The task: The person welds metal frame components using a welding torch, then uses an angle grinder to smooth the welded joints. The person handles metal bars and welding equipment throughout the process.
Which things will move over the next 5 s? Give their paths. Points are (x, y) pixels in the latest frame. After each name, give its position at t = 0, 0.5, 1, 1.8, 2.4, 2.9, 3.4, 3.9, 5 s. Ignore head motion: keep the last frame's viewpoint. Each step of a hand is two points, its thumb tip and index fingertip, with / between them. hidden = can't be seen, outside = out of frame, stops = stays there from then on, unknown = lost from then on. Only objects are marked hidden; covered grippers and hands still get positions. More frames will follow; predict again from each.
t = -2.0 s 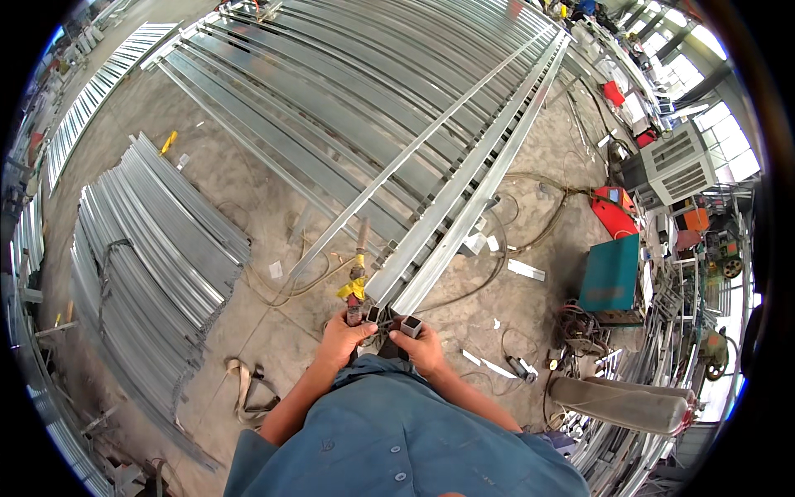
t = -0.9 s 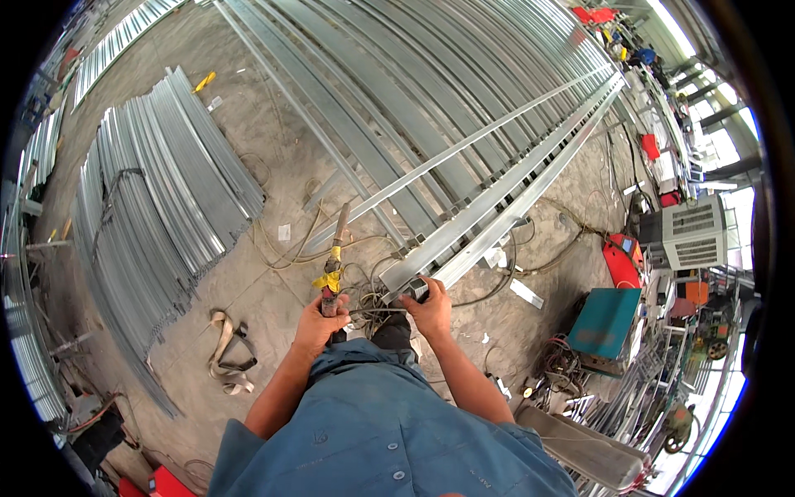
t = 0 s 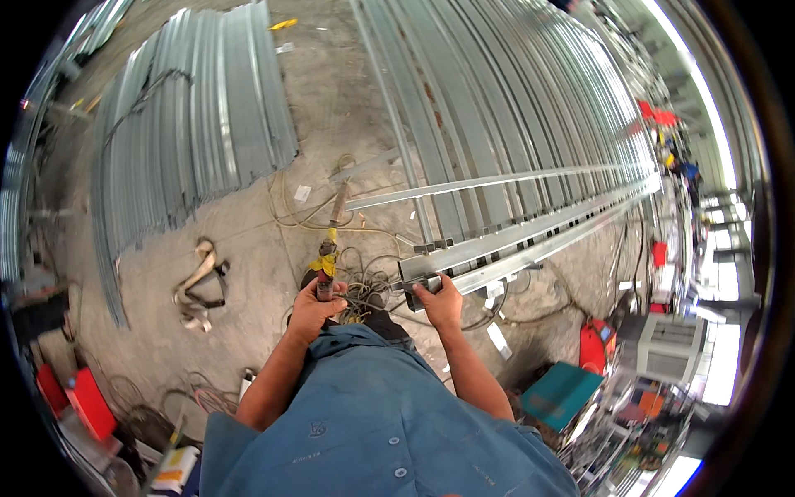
welding torch with yellow tape: (325, 262) (362, 308) (349, 324) (343, 325) (321, 326) (265, 365) (347, 347) (374, 345) (377, 341)
short square steel tube: (431, 285) (416, 285) (425, 277) (421, 281) (442, 283) (449, 285) (433, 284) hidden hidden
left hand: (345, 302)/(339, 284) (387, 335)/(377, 322) (383, 346)/(370, 335) (378, 343)/(367, 336) (344, 348)/(320, 334) (290, 374)/(255, 373) (357, 375)/(354, 353) (381, 377)/(378, 344) (383, 372)/(381, 337)
right hand: (414, 287)/(434, 276) (407, 294)/(423, 276) (424, 288)/(426, 266) (427, 286)/(415, 267) (434, 289)/(435, 262) (443, 284)/(437, 271) (428, 283)/(422, 272) stops

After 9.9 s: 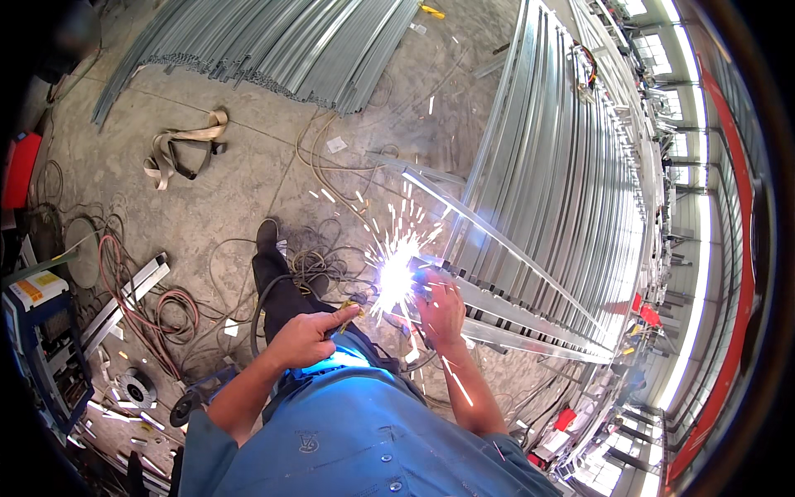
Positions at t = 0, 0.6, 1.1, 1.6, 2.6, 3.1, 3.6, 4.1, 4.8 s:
welding torch with yellow tape: (347, 312) (350, 313) (347, 310) (345, 308) (336, 304) (340, 305) (345, 306) (354, 310) (374, 198)
short square steel tube: hidden hidden (426, 308) (409, 334) (392, 350) (392, 350) (389, 347) (394, 348) (382, 362)
left hand: (328, 345)/(356, 306) (333, 345)/(361, 310) (326, 347)/(353, 306) (326, 343)/(350, 303) (315, 337)/(336, 296) (318, 339)/(341, 298) (321, 339)/(345, 302) (333, 339)/(357, 308) (329, 230)/(382, 180)
right hand: (417, 294)/(426, 275) (416, 296)/(427, 276) (418, 305)/(428, 286) (399, 330)/(406, 317) (381, 350)/(386, 340) (381, 351)/(386, 340) (379, 349)/(384, 337) (385, 350)/(392, 341) (374, 359)/(380, 356)

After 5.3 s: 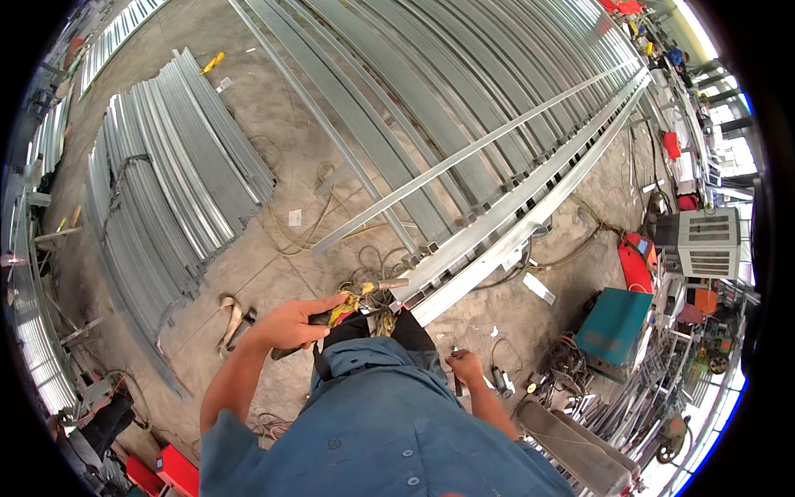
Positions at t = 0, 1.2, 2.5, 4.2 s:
welding torch with yellow tape: (342, 308) (355, 303) (358, 306) (339, 296)
left hand: (325, 333)/(344, 296) (335, 323)/(365, 293) (337, 331)/(360, 295) (336, 326)/(343, 290)
right hand: (445, 359)/(452, 354) (440, 369)/(444, 369) stops

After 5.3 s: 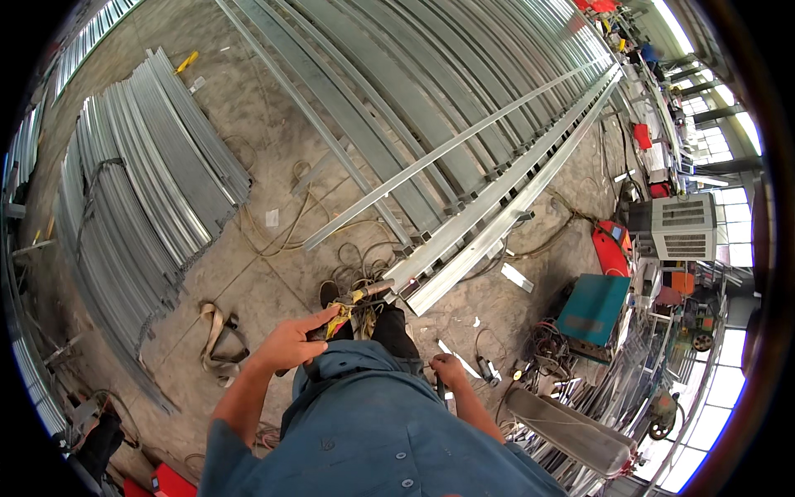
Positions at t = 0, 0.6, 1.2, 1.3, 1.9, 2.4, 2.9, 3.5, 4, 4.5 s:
welding torch with yellow tape: (337, 316) (345, 318) (344, 320) (345, 319) (337, 307) (343, 305) (344, 312) (428, 302) (432, 280) (442, 275)
left hand: (322, 347)/(334, 308) (330, 348)/(346, 310) (330, 347)/(347, 307) (331, 348)/(347, 308) (329, 338)/(333, 299) (334, 336)/(341, 295) (348, 347)/(338, 304) (421, 336)/(427, 289) (428, 294)/(426, 270) (442, 288)/(435, 268)
right hand: (431, 363)/(434, 361) (429, 363)/(433, 361) (430, 362)/(433, 359) (430, 362)/(433, 359) (429, 361)/(432, 360) (428, 362)/(429, 360) (438, 328)/(440, 325) (468, 320)/(468, 318) (457, 327)/(456, 327) (457, 327)/(456, 327)

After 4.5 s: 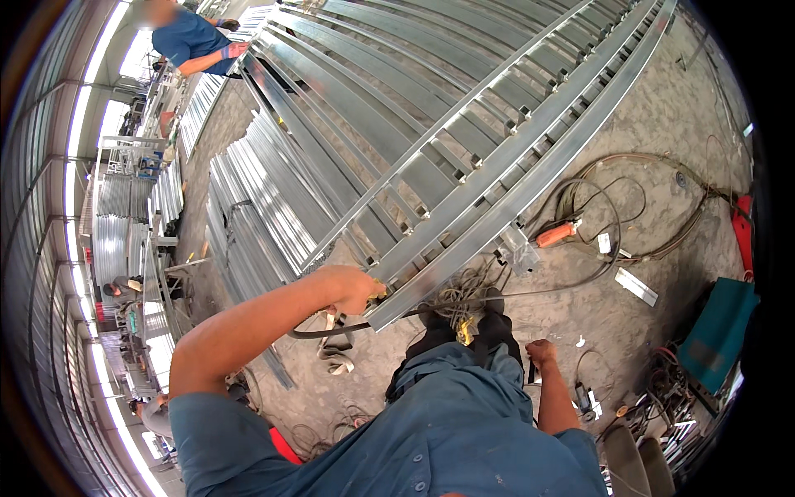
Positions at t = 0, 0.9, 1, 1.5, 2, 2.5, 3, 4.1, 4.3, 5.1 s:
welding torch with yellow tape: (374, 296) (366, 301) (364, 304) (365, 300) (372, 297) (368, 300) (321, 329) (333, 325) (343, 326) (368, 319)
left hand: (347, 307)/(383, 288) (343, 311)/(374, 291) (342, 312)/(375, 291) (336, 310)/(375, 289) (346, 305)/(383, 291) (335, 311)/(378, 292) (330, 364)/(319, 328) (349, 350)/(331, 324) (353, 352)/(342, 323) (368, 348)/(362, 317)
right hand: (525, 348)/(528, 348) (527, 346)/(530, 347) (528, 346)/(531, 346) (529, 347)/(531, 348) (531, 347)/(533, 347) (535, 344)/(536, 344) (544, 341)/(547, 343) (530, 327)/(532, 326) (524, 325)/(527, 323) (513, 334)/(517, 334)

